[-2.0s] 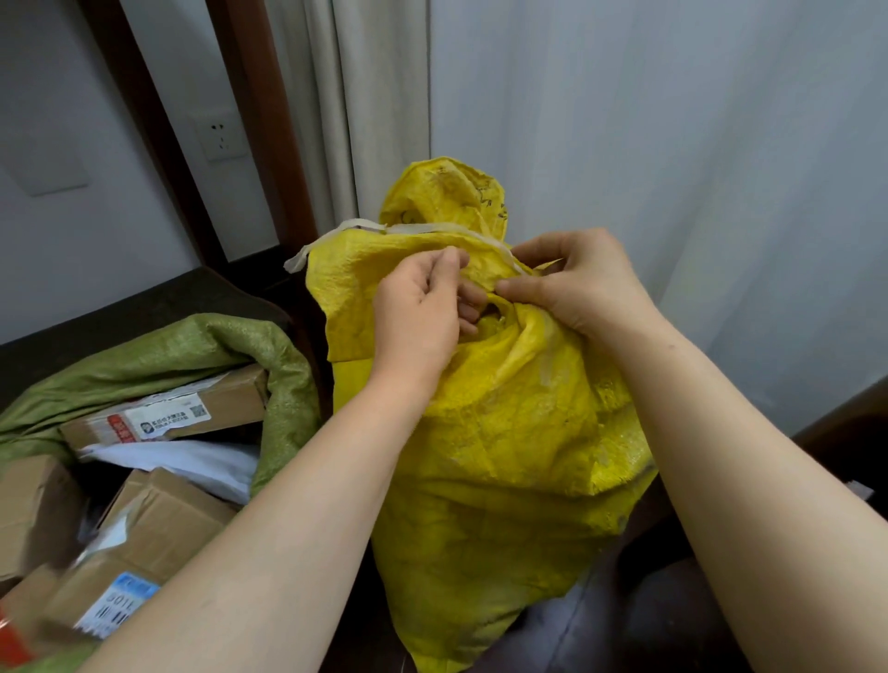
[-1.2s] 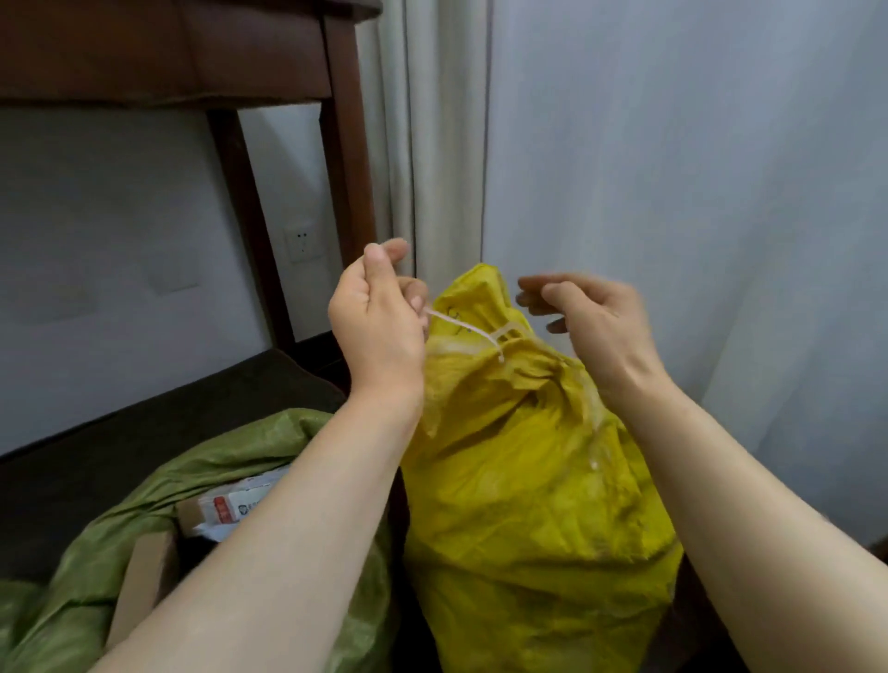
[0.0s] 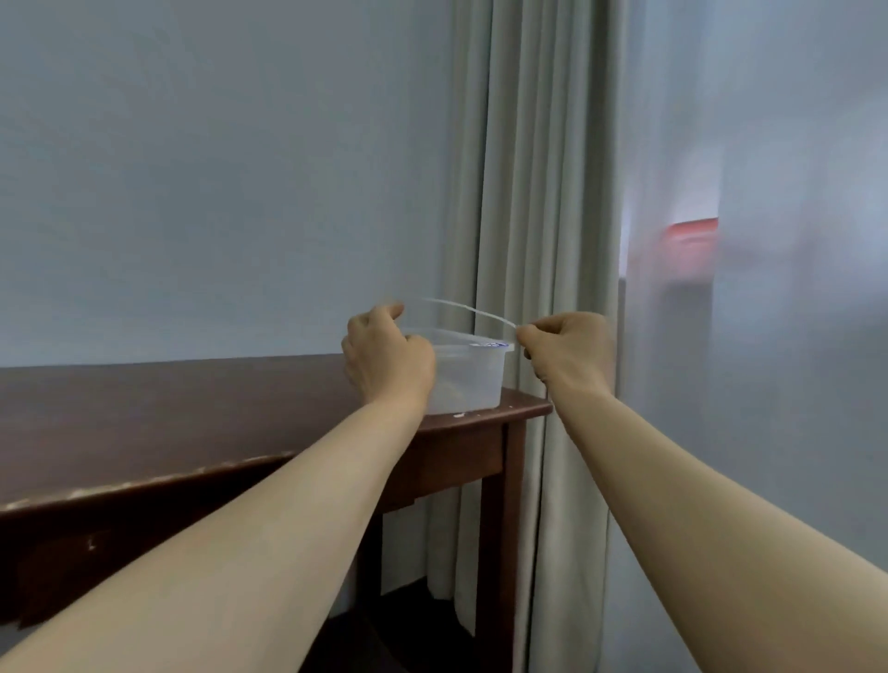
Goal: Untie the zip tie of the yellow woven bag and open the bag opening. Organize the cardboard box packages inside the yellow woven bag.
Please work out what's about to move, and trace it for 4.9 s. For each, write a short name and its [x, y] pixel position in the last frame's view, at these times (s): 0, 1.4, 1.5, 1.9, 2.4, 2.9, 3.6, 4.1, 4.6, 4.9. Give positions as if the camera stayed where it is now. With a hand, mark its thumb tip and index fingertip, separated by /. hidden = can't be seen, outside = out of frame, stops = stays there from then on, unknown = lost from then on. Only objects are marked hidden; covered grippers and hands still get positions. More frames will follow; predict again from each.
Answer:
left hand: [394, 340]/[391, 301] outside outside outside outside outside outside outside outside outside
right hand: [527, 334]/[524, 351] outside outside outside outside outside outside outside outside outside

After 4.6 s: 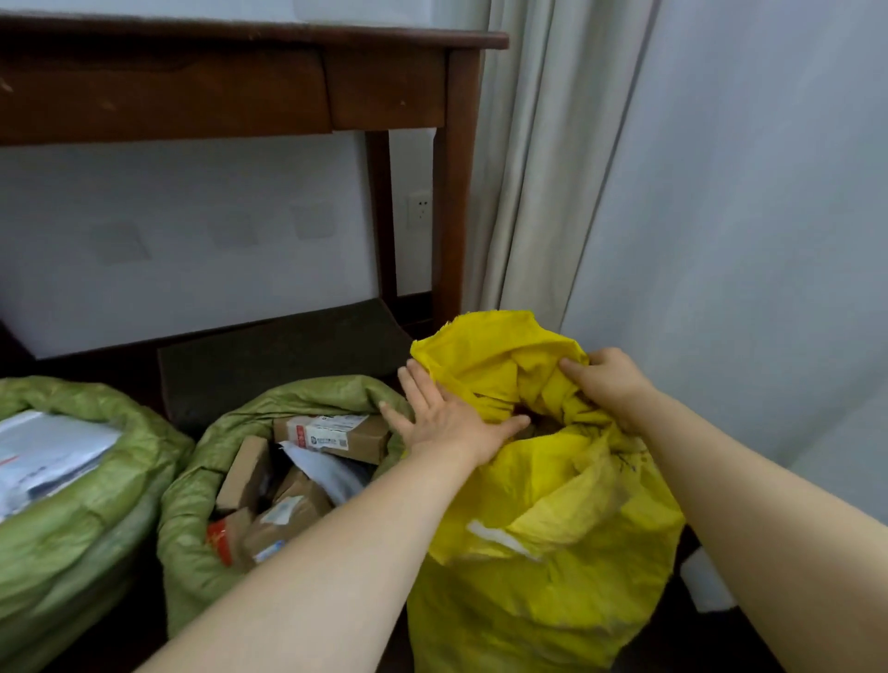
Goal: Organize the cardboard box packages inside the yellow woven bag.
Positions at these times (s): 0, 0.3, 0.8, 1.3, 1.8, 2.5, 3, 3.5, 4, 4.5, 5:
yellow woven bag: [544, 506] [554, 521] [541, 550] [514, 544] [520, 563] [535, 553] [531, 547] [529, 552] [530, 565] [537, 564] [559, 562]
left hand: [530, 415]/[423, 374] [483, 409]/[469, 397] [524, 399]/[499, 412] [411, 362]/[421, 390] [533, 593]/[564, 472] [513, 518]/[546, 422] [588, 443]/[561, 332] [559, 393]/[536, 396] [551, 345]/[533, 340] [467, 409]/[488, 392] [475, 371]/[484, 396]
right hand: [558, 359]/[567, 384] [572, 352]/[579, 377] [589, 457]/[638, 386] [589, 452]/[674, 417] [586, 465]/[674, 424] [697, 464]/[700, 433] [644, 444]/[638, 441] [697, 488]/[686, 470] [557, 410]/[568, 388] [601, 387]/[608, 389] [514, 528]/[530, 470]

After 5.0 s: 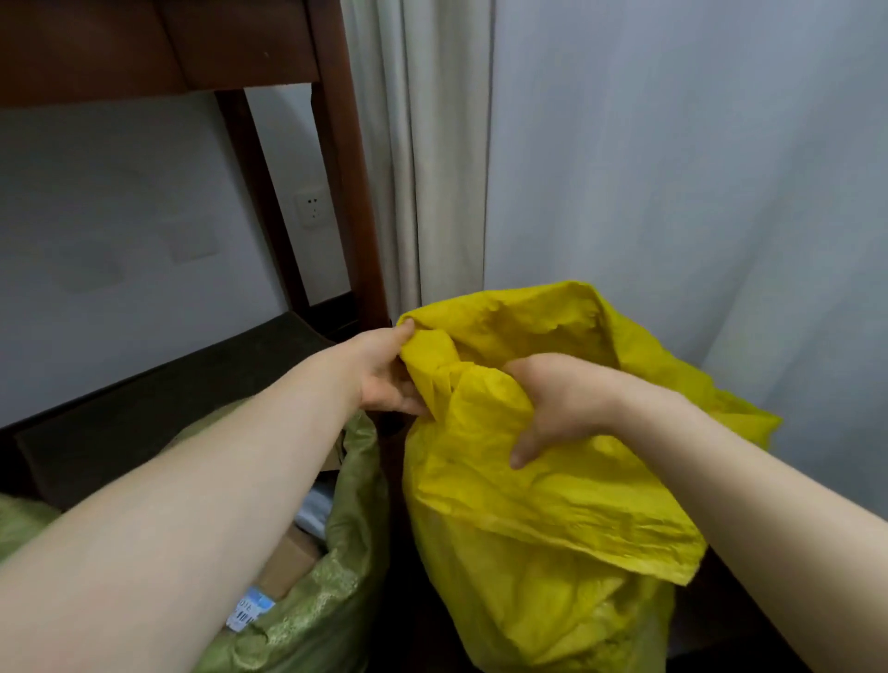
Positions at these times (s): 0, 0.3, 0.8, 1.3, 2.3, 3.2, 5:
yellow woven bag: [555, 479] [539, 480] [534, 474] [541, 483] [535, 496] [549, 557] [527, 551]
left hand: [420, 324]/[435, 351] [379, 349]/[391, 348] [501, 348]/[497, 276] [510, 388]/[508, 398] [409, 389]/[430, 401] [398, 421]/[409, 436] [365, 443]/[363, 466]
right hand: [506, 458]/[502, 402] [549, 456]/[529, 418] [540, 402]/[527, 398] [622, 339]/[642, 388] [647, 448]/[631, 454] [449, 350]/[458, 365] [616, 400]/[607, 402]

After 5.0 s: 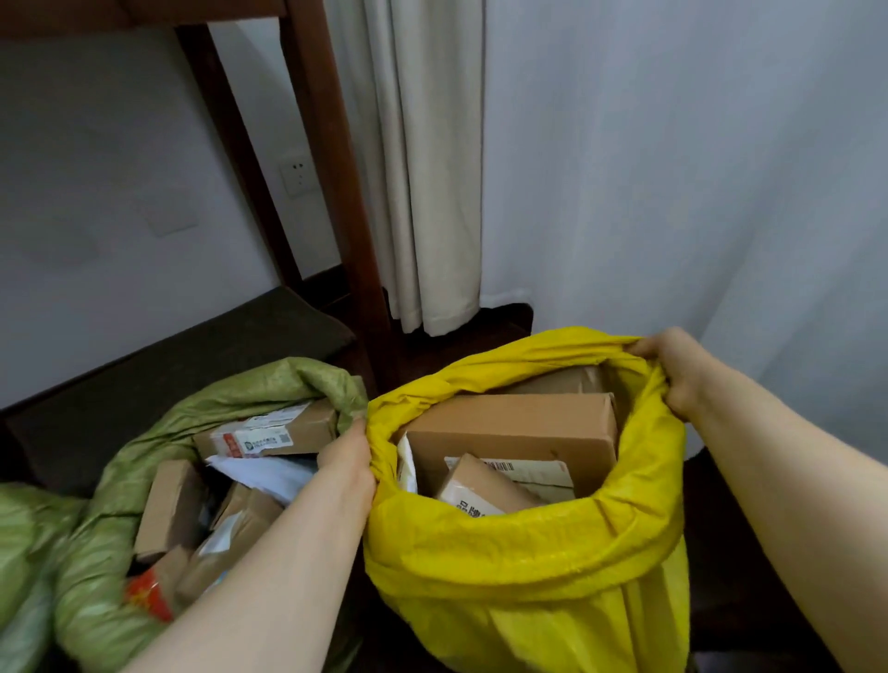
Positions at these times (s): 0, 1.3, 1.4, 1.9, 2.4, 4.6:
yellow woven bag: [530, 520] [545, 528] [515, 521] [512, 479] [522, 463] [522, 462]
left hand: [360, 416]/[360, 439] [507, 312]/[485, 317] [532, 286]/[512, 287] [594, 424]/[564, 365] [538, 377]/[535, 394] [372, 400]/[361, 393]
right hand: [622, 364]/[613, 366] [615, 410]/[603, 412] [603, 388]/[598, 389] [595, 415]/[614, 423] [591, 325]/[600, 384] [627, 412]/[650, 408]

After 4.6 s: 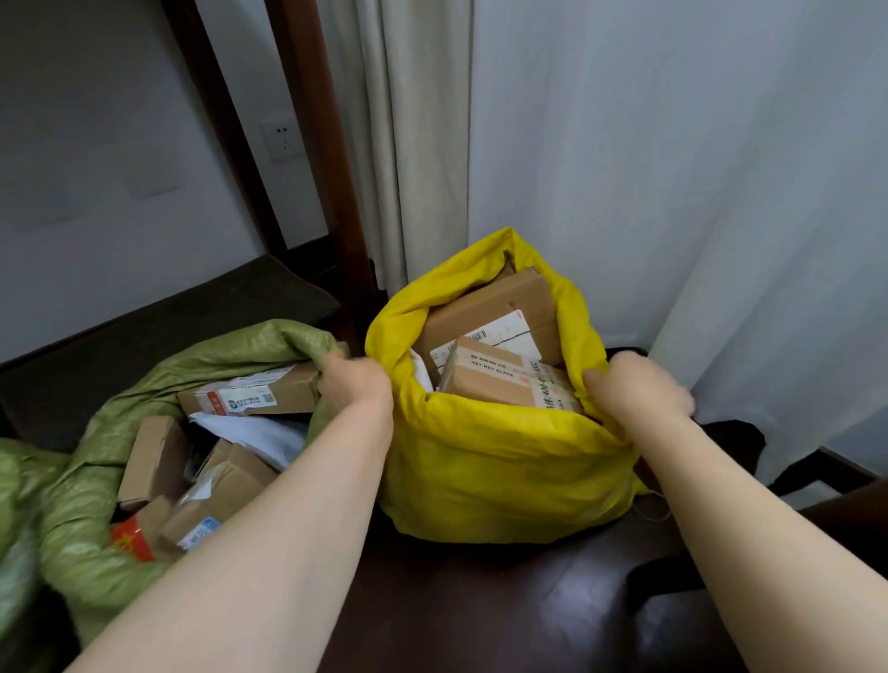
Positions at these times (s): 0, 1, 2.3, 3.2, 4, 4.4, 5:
yellow woven bag: [499, 416] [498, 432] [499, 457] [493, 443] [487, 432] [483, 438] [462, 423]
left hand: [356, 357]/[345, 352] [365, 366]/[363, 372] [537, 272]/[517, 284] [545, 387]/[554, 327] [435, 308]/[342, 293] [427, 303]/[368, 308] [320, 336]/[302, 324]
right hand: [599, 369]/[622, 367] [472, 295]/[510, 250] [565, 325]/[550, 332] [606, 354]/[591, 356] [593, 385]/[583, 393] [595, 400]/[587, 417] [536, 339]/[593, 360]

